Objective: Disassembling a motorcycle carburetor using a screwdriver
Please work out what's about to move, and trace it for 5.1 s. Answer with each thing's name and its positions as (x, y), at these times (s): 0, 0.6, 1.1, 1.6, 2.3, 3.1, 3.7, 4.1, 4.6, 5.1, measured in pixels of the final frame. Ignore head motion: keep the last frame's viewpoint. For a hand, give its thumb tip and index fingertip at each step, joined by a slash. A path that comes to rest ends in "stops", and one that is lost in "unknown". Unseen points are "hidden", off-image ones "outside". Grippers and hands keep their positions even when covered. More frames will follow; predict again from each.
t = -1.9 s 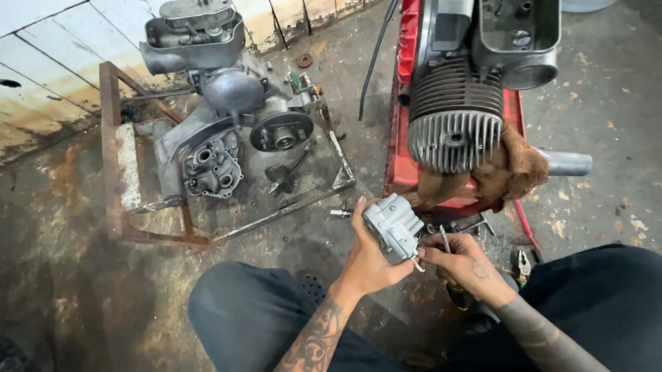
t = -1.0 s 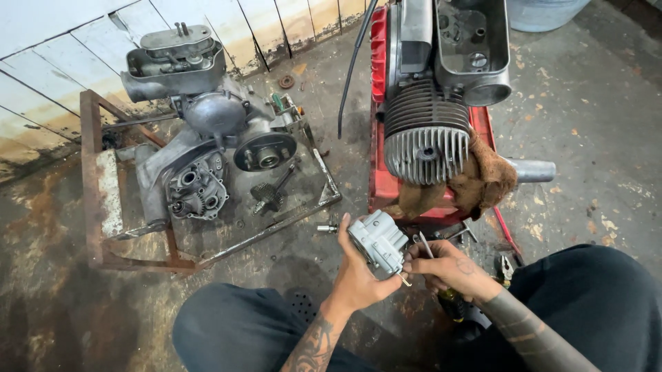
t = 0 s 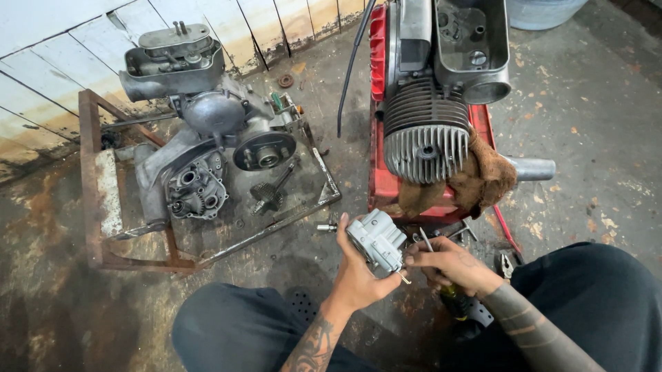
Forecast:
silver carburetor: (376, 242) (379, 244) (377, 241) (344, 215) (333, 210) (331, 212) (341, 214) (340, 210) (356, 216) (343, 216)
screwdriver with yellow and black handle: (442, 277) (439, 277) (440, 279) (440, 257) (438, 250) (407, 264) (403, 311) stops
left hand: (400, 274)/(343, 216) (398, 275)/(346, 218) (401, 274)/(343, 215) (378, 243)/(317, 202) (356, 230)/(322, 200) (353, 234)/(321, 204) (364, 244)/(328, 201) (356, 235)/(320, 198) (374, 237)/(330, 197) (359, 232)/(313, 196)
right hand: (414, 259)/(409, 265) (413, 262)/(406, 266) (412, 264)/(416, 267) (410, 271)/(413, 264) (425, 254)/(429, 249) (394, 266)/(397, 274) (389, 276)/(391, 265) (388, 215)/(382, 230) (382, 243)/(380, 262) (380, 249)/(393, 270)

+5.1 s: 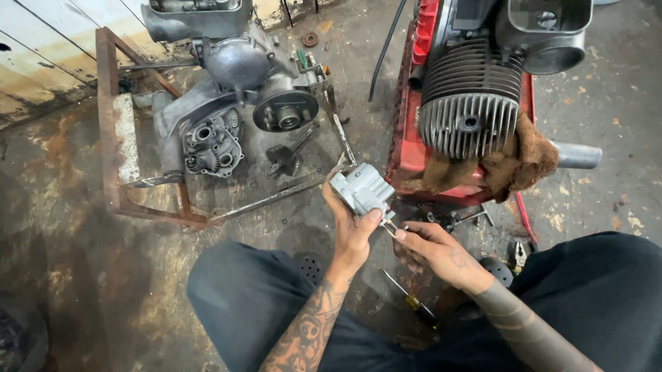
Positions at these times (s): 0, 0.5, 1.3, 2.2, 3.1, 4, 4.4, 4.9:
silver carburetor: (363, 191) (327, 179) (340, 190) (338, 199) (338, 216) (349, 214) (388, 240) (398, 251)
screwdriver with yellow and black handle: (409, 298) (409, 298) (409, 298) (409, 298) (405, 291) (441, 311) (444, 310) (446, 301)
left hand: (378, 210)/(333, 166) (331, 188)/(298, 164) (339, 192)/(324, 176) (328, 199)/(325, 186) (332, 242)/(323, 200) (333, 224)/(342, 195) (373, 232)/(388, 218) (391, 245)/(395, 230)
right hand: (398, 230)/(409, 252) (412, 243)/(412, 237) (413, 225)/(415, 219) (400, 286)/(407, 283) (402, 283)/(405, 277) (443, 250)/(434, 223) (429, 240)/(418, 215) (404, 256)/(422, 226)

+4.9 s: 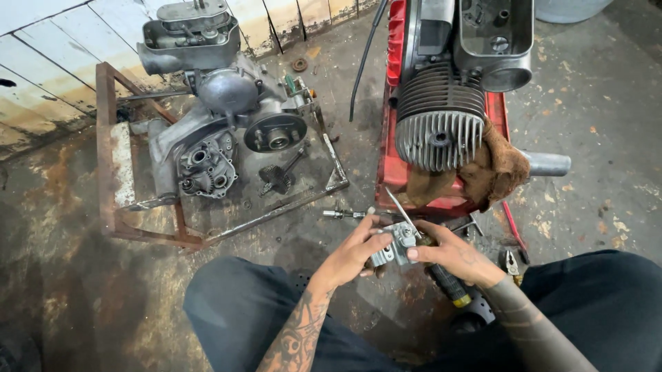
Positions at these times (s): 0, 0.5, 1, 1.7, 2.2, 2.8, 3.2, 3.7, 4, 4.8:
silver carburetor: (394, 244) (396, 224) (386, 224) (324, 195) (311, 193) (308, 193) (314, 196) (316, 198) stops
screwdriver with yellow and black handle: (427, 248) (421, 242) (398, 237) (396, 241) (343, 250) (347, 242) (337, 234) (357, 233) (361, 228) (376, 215)
left hand: (387, 235)/(391, 225) (417, 237)/(382, 193) (398, 242)/(388, 214) (338, 209)/(325, 179) (335, 213)/(299, 176) (332, 212)/(290, 174) (338, 215)/(298, 175) (341, 218)/(297, 175) stops
right hand: (400, 247)/(416, 222) (413, 237)/(417, 215) (400, 250)/(407, 216) (420, 241)/(412, 233) (424, 252)/(399, 260) (428, 247)/(392, 238) (428, 246)/(389, 233) (431, 245)/(392, 236) (432, 246)/(391, 238) (424, 244)/(384, 237)

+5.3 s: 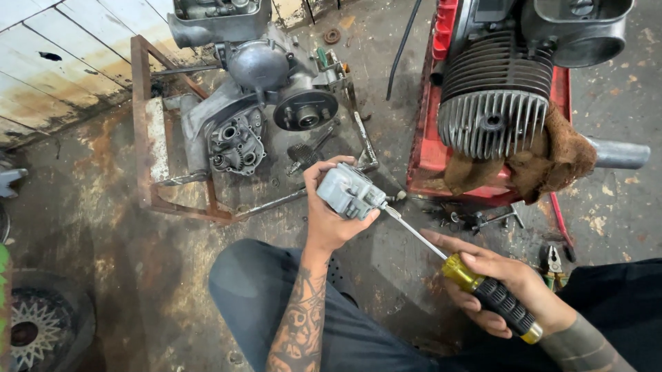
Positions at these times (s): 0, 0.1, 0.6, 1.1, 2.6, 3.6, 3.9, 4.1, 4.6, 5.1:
screwdriver with yellow and black handle: (456, 269) (456, 269) (451, 254) (450, 271) (453, 271) (453, 270) (456, 270) (451, 270) (451, 273) (446, 263)
left hand: (372, 215)/(334, 166) (372, 214)/(336, 166) (379, 216)/(340, 168) (373, 208)/(331, 165) (371, 223)/(342, 171) (371, 222)/(339, 173) (373, 223)/(342, 173) (376, 224)/(346, 174) (375, 222)/(345, 175) (368, 216)/(338, 171)
right hand: (468, 253)/(419, 236) (464, 256)/(419, 236) (451, 254)/(429, 223) (458, 272)/(427, 241) (458, 274)/(426, 249) (470, 267)/(424, 241) (466, 269)/(428, 247) (456, 286)/(430, 249) (475, 283)/(428, 251) (459, 259)/(428, 244)

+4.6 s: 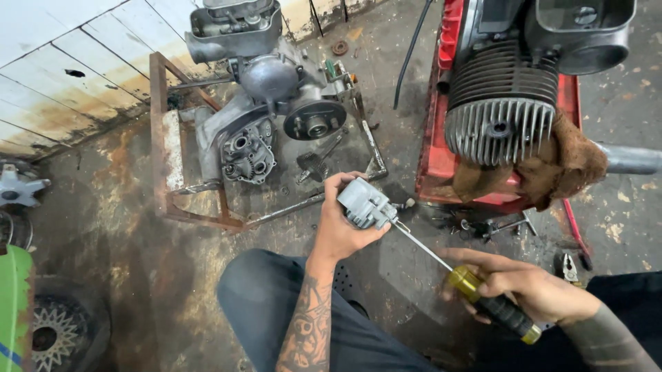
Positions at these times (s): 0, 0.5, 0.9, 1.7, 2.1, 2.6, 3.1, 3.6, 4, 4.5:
screwdriver with yellow and black handle: (461, 277) (456, 267) (458, 268) (460, 259) (461, 260) (466, 259) (467, 258) (465, 256) (464, 258) (459, 264)
right hand: (486, 287)/(438, 255) (470, 263)/(439, 248) (461, 272)/(429, 246) (483, 268)/(448, 245) (476, 266)/(439, 245) (478, 263)/(443, 242) (483, 262)/(444, 241) (482, 259)/(443, 240) (480, 260)/(440, 242) (463, 277)/(437, 248)

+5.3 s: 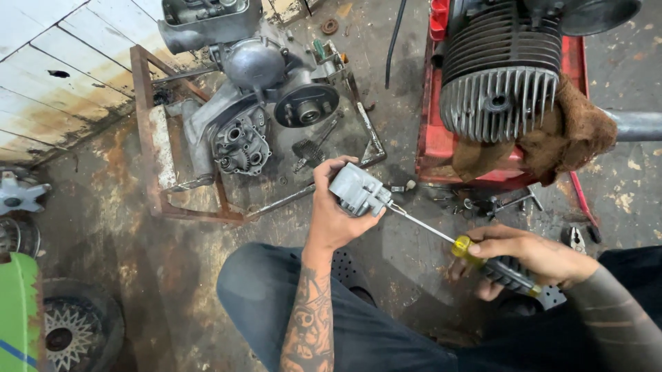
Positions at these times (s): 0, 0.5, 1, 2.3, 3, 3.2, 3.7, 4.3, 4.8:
right hand: (476, 247)/(457, 253) (464, 263)/(474, 238) (471, 246)/(465, 240) (474, 262)/(469, 234) (471, 253)/(472, 231) (482, 268)/(459, 246) (465, 229)/(454, 255) stops

